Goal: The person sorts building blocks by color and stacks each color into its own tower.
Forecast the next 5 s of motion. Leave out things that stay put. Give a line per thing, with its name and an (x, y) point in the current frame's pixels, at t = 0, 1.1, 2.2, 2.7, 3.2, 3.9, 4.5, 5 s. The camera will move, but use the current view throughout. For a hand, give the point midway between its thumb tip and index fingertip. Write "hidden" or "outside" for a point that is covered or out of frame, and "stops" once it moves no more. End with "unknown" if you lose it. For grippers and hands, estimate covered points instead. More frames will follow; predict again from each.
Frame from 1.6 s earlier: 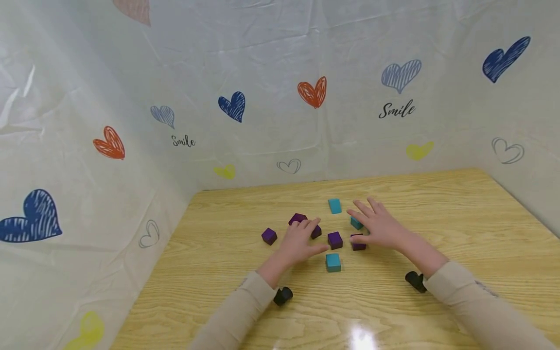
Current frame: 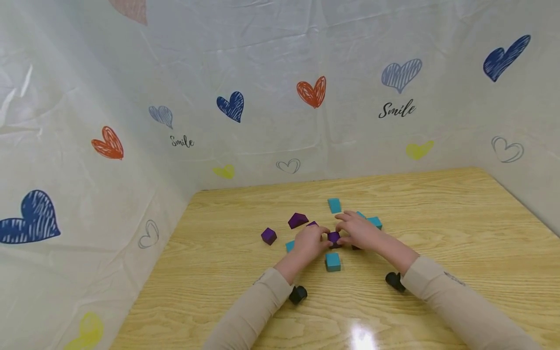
purple cube: (357, 243) (357, 243) (357, 242) (357, 241) (353, 239) (345, 234) stops
right hand: (337, 239) (335, 235) (360, 244) (360, 243) (356, 240) (348, 236) stops

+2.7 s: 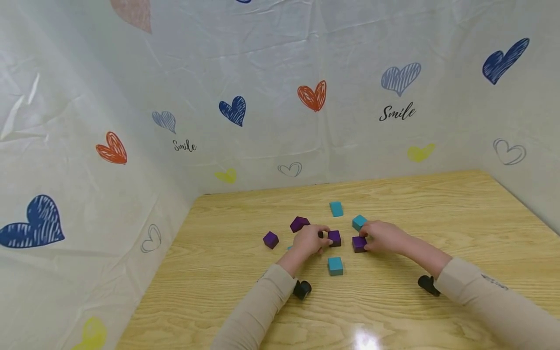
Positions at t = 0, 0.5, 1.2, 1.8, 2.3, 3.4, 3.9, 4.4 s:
purple cube: (359, 244) (355, 241) (347, 237) stops
left hand: (331, 238) (330, 238) (330, 238) (330, 238) (330, 238) (322, 232) (313, 235) (313, 236)
right hand: (362, 246) (358, 243) (349, 239) stops

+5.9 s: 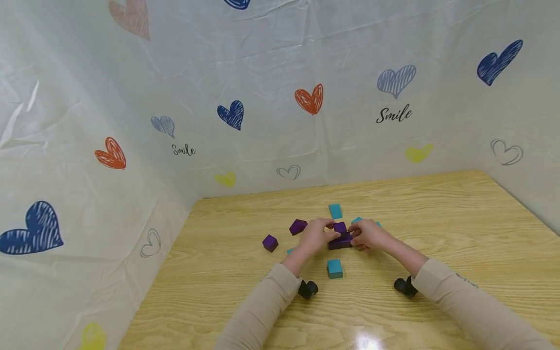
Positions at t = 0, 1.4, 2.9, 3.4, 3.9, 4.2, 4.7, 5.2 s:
left hand: (337, 229) (343, 234) (324, 219) (290, 214) (276, 219) (266, 225) (265, 243) (268, 245)

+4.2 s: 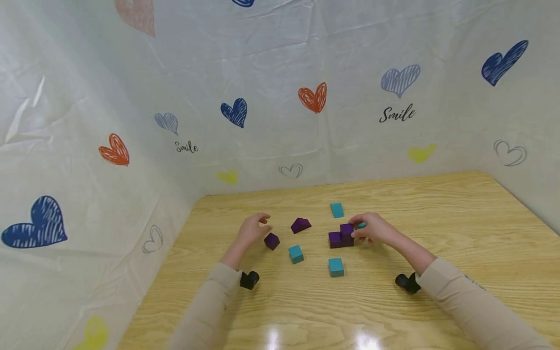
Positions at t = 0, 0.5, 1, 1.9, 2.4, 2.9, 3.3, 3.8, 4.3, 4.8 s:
purple cube: (272, 241) (272, 241) (273, 242) (273, 237) (285, 231) (300, 228) (314, 228) (326, 229) (333, 231) (334, 231)
left hand: (268, 223) (267, 241) (270, 243) (270, 239) (283, 232) (298, 228) (312, 229) (325, 230) (332, 231) (333, 231)

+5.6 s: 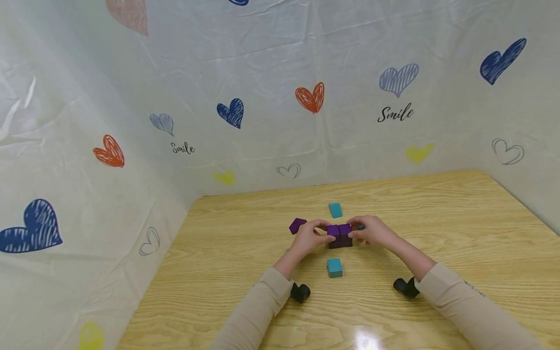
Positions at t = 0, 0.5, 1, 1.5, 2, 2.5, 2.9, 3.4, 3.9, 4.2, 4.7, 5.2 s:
purple triangular block: (297, 225) (297, 225) (297, 225) (297, 225) (297, 225) (297, 225) (300, 225) (301, 224) (302, 221) (307, 217) (318, 215) (331, 221)
left hand: (333, 233) (331, 231) (329, 232) (329, 233) (328, 232) (302, 215) (295, 223) (296, 226) (298, 223) (304, 219) (315, 218) (328, 222)
right hand: (347, 231) (350, 226) (364, 221) (374, 228) (375, 227) (362, 225) (353, 228) (349, 231) stops

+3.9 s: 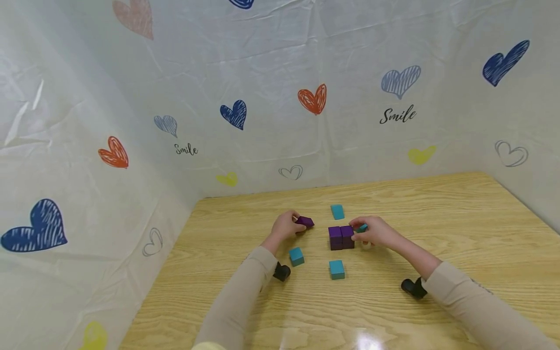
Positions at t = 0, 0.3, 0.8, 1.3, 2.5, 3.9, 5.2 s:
purple triangular block: (304, 222) (309, 218) (320, 216) (332, 222) (341, 229) stops
left hand: (300, 224) (306, 220) (317, 219) (330, 223) (340, 228) (334, 232) (330, 269)
right hand: (350, 233) (350, 233) (350, 234) (350, 233) (351, 234) (349, 233) (340, 270)

